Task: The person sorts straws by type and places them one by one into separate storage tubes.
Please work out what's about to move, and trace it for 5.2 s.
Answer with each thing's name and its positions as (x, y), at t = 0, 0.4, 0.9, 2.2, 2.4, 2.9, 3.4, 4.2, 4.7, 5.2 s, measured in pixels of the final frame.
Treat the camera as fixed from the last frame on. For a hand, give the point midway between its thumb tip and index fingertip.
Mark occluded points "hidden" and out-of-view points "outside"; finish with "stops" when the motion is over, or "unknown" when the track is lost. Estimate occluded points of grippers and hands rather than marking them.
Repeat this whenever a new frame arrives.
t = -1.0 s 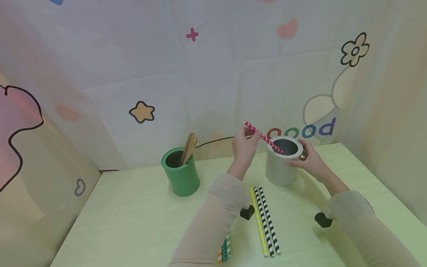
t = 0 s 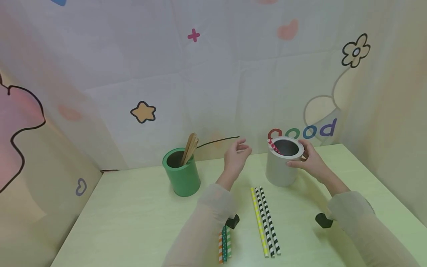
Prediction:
orange and white striped straw: (220, 246) (220, 246) (220, 246) (220, 228) (220, 228) (214, 227) (212, 226) (211, 221) (213, 218) (215, 214)
left hand: (249, 143) (235, 151) (223, 164) (222, 195) (223, 196) (222, 195) (222, 196) (220, 192) (220, 189) (220, 184)

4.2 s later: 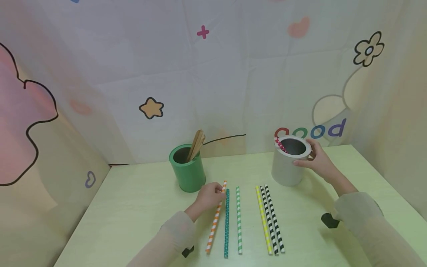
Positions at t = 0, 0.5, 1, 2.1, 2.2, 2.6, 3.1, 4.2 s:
orange and white striped straw: (217, 217) (219, 214) (220, 210) (235, 180) (238, 176) (247, 158) (252, 139) (270, 136)
left hand: (225, 189) (225, 186) (225, 182) (232, 156) (235, 154) (239, 141) (243, 127) (261, 127)

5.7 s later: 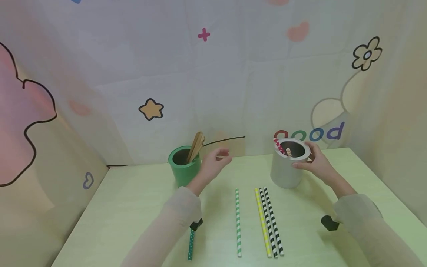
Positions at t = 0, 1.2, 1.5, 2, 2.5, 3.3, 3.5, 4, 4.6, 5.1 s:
teal straw with white dots: (191, 243) (191, 243) (192, 226) (194, 226) (195, 226) (194, 220) (196, 214) (207, 198) (225, 181) (236, 164)
left hand: (232, 152) (204, 187) (201, 192) (201, 198) (203, 197) (203, 193) (203, 189) (210, 174) (225, 159) (232, 145)

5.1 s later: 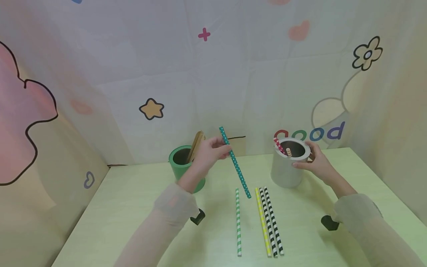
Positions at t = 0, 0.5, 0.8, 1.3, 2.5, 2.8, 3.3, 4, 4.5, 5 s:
teal straw with white dots: (236, 162) (245, 149) (253, 143) (268, 140) (275, 141) (277, 142) (280, 145) (292, 152) stops
left hand: (232, 145) (237, 134) (244, 131) (257, 129) (269, 134) (273, 137) (276, 141) (271, 145) (262, 147) (246, 155)

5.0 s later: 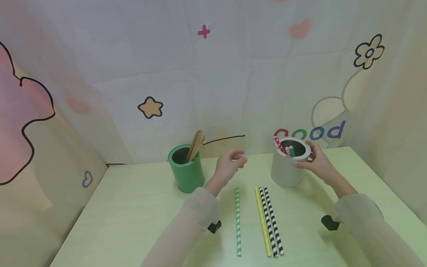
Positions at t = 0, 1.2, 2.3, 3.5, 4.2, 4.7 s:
light green and white striped straw: (238, 222) (238, 222) (239, 221) (235, 221) (234, 214) (245, 200)
left hand: (246, 154) (237, 186) (241, 193) (239, 194) (239, 189) (244, 175)

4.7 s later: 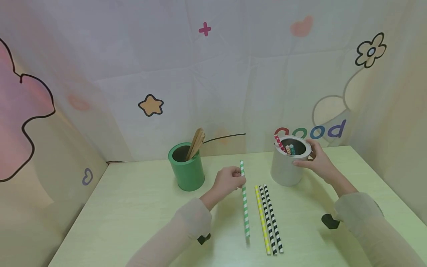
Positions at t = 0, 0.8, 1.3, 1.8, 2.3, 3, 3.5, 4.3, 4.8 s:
light green and white striped straw: (245, 198) (263, 155) (258, 133) (263, 127) (271, 133) (280, 144) stops
left hand: (244, 173) (255, 140) (252, 124) (255, 118) (265, 125) (277, 138) (277, 142) (264, 151) (261, 163)

